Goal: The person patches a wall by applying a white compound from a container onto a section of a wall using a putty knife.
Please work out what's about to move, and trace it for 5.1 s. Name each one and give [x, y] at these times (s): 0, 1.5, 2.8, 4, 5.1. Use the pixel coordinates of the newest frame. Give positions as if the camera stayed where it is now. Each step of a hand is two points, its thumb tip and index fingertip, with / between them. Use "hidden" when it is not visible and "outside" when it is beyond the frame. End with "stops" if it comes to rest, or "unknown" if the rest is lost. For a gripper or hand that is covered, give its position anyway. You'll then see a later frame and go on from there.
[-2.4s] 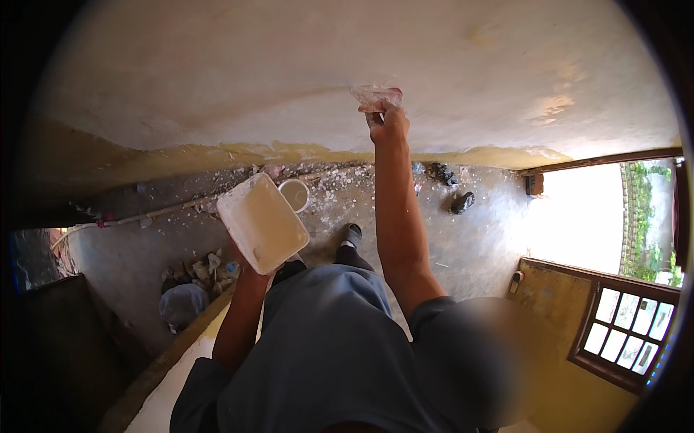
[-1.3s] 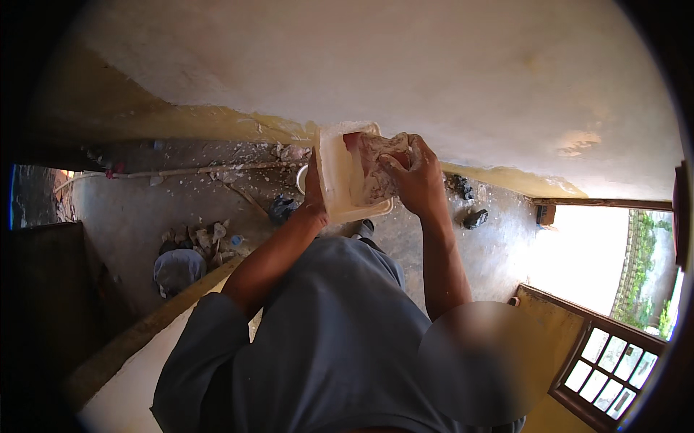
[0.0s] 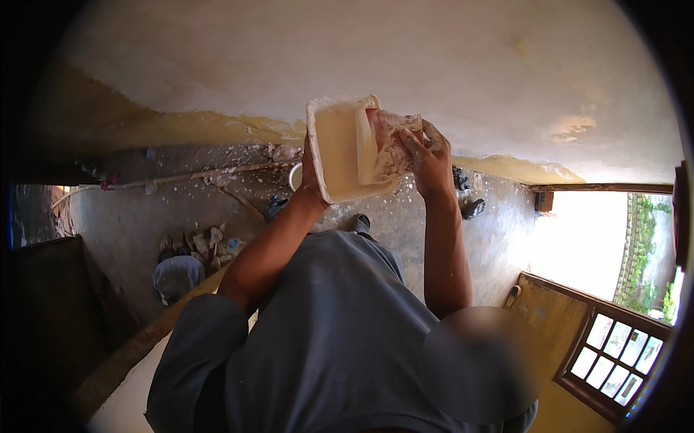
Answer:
white rectangular plastic tub: [345, 149] hidden [317, 187] [348, 167] hidden
red putty knife: [388, 145] [378, 137] [367, 162] [371, 165] [368, 132]
right hand: [405, 132]/[402, 123] [382, 137]/[381, 135] [388, 163]/[387, 156] [386, 160]/[383, 158] [369, 130]/[368, 129]

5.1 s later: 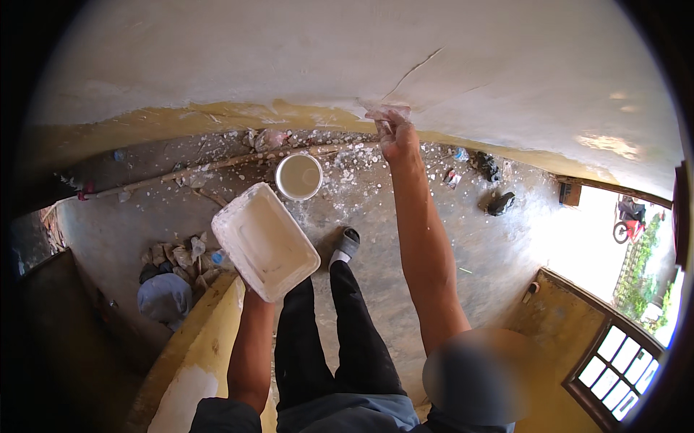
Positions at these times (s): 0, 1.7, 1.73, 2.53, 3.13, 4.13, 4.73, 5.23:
white rectangular plastic tub: hidden [272, 258] [272, 257] [292, 273] [315, 275] [249, 277] hidden hidden
red putty knife: [388, 114] [502, 63] [519, 60] [440, 107] [523, 144] [507, 136] [500, 144] [312, 96]
right hand: [390, 111]/[388, 108] [521, 70]/[513, 65] [532, 70]/[527, 67] [453, 108]/[451, 106] [529, 155]/[521, 146] [492, 144]/[498, 142] [481, 146]/[491, 144] [316, 115]/[327, 93]

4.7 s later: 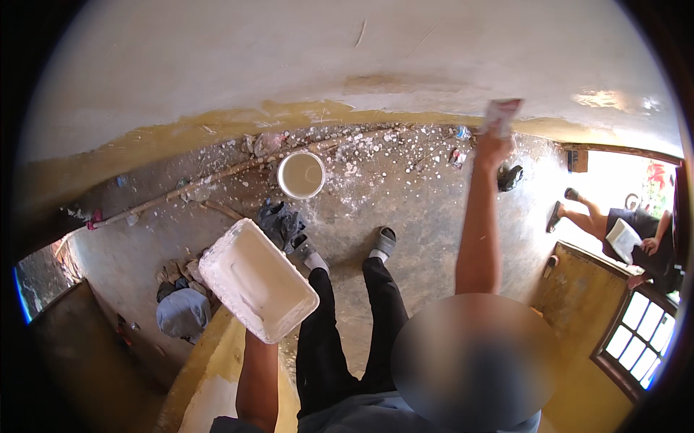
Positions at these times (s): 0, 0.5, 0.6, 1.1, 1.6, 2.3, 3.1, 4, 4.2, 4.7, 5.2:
white rectangular plastic tub: hidden hidden hidden hidden [244, 285] [277, 280] [336, 272] hidden hidden [276, 282] [270, 289]
red putty knife: [501, 115] [299, 89] [385, 101] [261, 46] [500, 82] [466, 86] [458, 119] [335, 122] [414, 129] [441, 95] [382, 103]
right hand: [482, 119]/[491, 116] [306, 107]/[314, 84] [390, 99]/[395, 90] [285, 88]/[290, 54] [497, 90]/[509, 84] [444, 94]/[451, 84] [451, 129]/[454, 115] [358, 135]/[351, 122] [427, 130]/[416, 122] [438, 99]/[446, 101] [367, 112]/[373, 110]

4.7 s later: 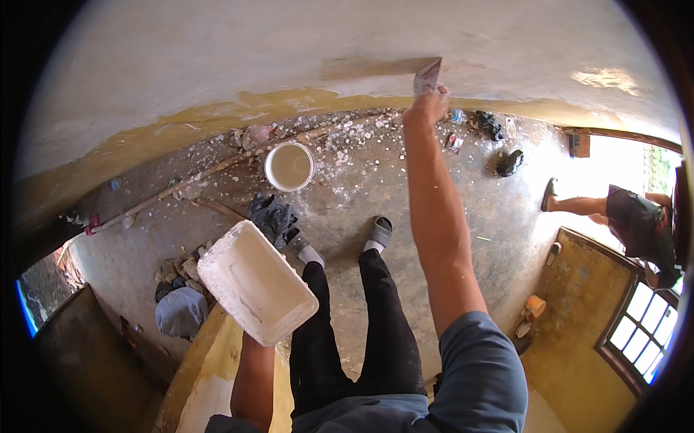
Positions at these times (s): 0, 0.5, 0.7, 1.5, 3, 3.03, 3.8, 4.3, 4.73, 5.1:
white rectangular plastic tub: [258, 283] [254, 290] [254, 298] [419, 393] [477, 332] [486, 345] [261, 326] [294, 313] [309, 310] [342, 292]
red putty knife: [428, 76] [366, 87] [313, 165] [552, 416] [565, 259] [567, 260] [436, 119] [466, 77] [410, 72] [454, 103]
left hand: [232, 280]/[259, 251] [229, 284]/[252, 260] [226, 296]/[246, 271] [280, 344]/[520, 342] [379, 292]/[582, 181] [399, 316]/[603, 192] [227, 323]/[254, 280] [264, 316]/[296, 284] [286, 311]/[310, 284] [323, 294]/[345, 264]
right hand: [425, 80]/[434, 82] [350, 99]/[357, 96] [318, 168]/[324, 159] unknown

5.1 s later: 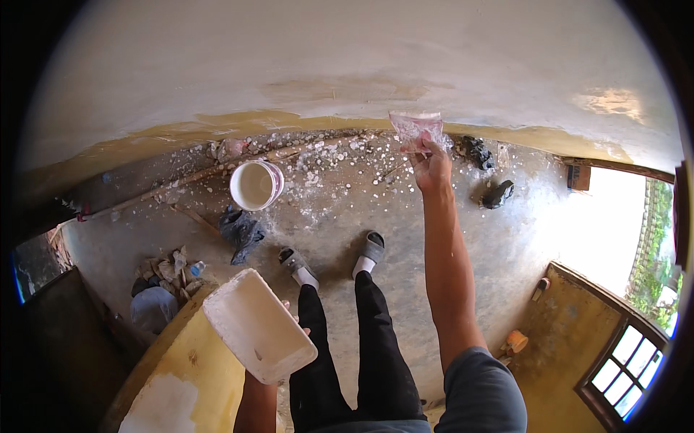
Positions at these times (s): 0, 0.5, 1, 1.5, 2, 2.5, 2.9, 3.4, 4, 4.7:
white rectangular plastic tub: [260, 326] [296, 310] [290, 315] [229, 334] [222, 332] [231, 333] [229, 335] [217, 336] stops
red putty knife: [416, 129] [438, 137] [478, 154] [376, 101] [321, 139] [437, 135] [349, 107] [282, 121] [230, 122] [251, 93]
left hand: [241, 325]/[267, 299] [274, 311]/[303, 284] [269, 316]/[297, 288] [211, 334]/[235, 312] [202, 333]/[225, 313] [214, 336]/[235, 312] [213, 335]/[232, 315] [202, 337]/[219, 317] stops
right hand: [426, 135]/[425, 133] [447, 139]/[445, 133] [471, 152]/[471, 147] [360, 120]/[368, 110] [320, 137]/[323, 129] [425, 136]/[434, 137] [333, 128]/[342, 119] [285, 121]/[283, 120] [227, 132]/[240, 117] [245, 131]/[251, 114]

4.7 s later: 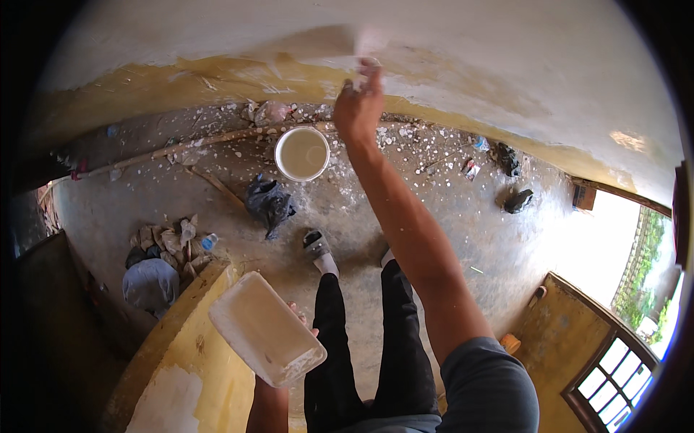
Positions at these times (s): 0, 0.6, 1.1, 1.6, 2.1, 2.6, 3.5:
white rectangular plastic tub: [267, 329] [325, 316] [386, 297] [401, 289] [399, 291] [392, 298] [396, 295]
red putty knife: [368, 49] [512, 151] [495, 145] [525, 112] [491, 116] [530, 102] [552, 132]
left hand: [246, 328]/[273, 303] [305, 316]/[336, 287] [370, 296]/[393, 267] [387, 288]/[408, 262] [385, 291]/[405, 265] [379, 300]/[400, 271] [382, 297]/[403, 268]
right hand: [349, 87]/[359, 71] [507, 153]/[510, 152] [500, 144]/[499, 144] [522, 127]/[522, 118] [484, 128]/[494, 114] [520, 109]/[528, 102] [563, 137]/[565, 134]

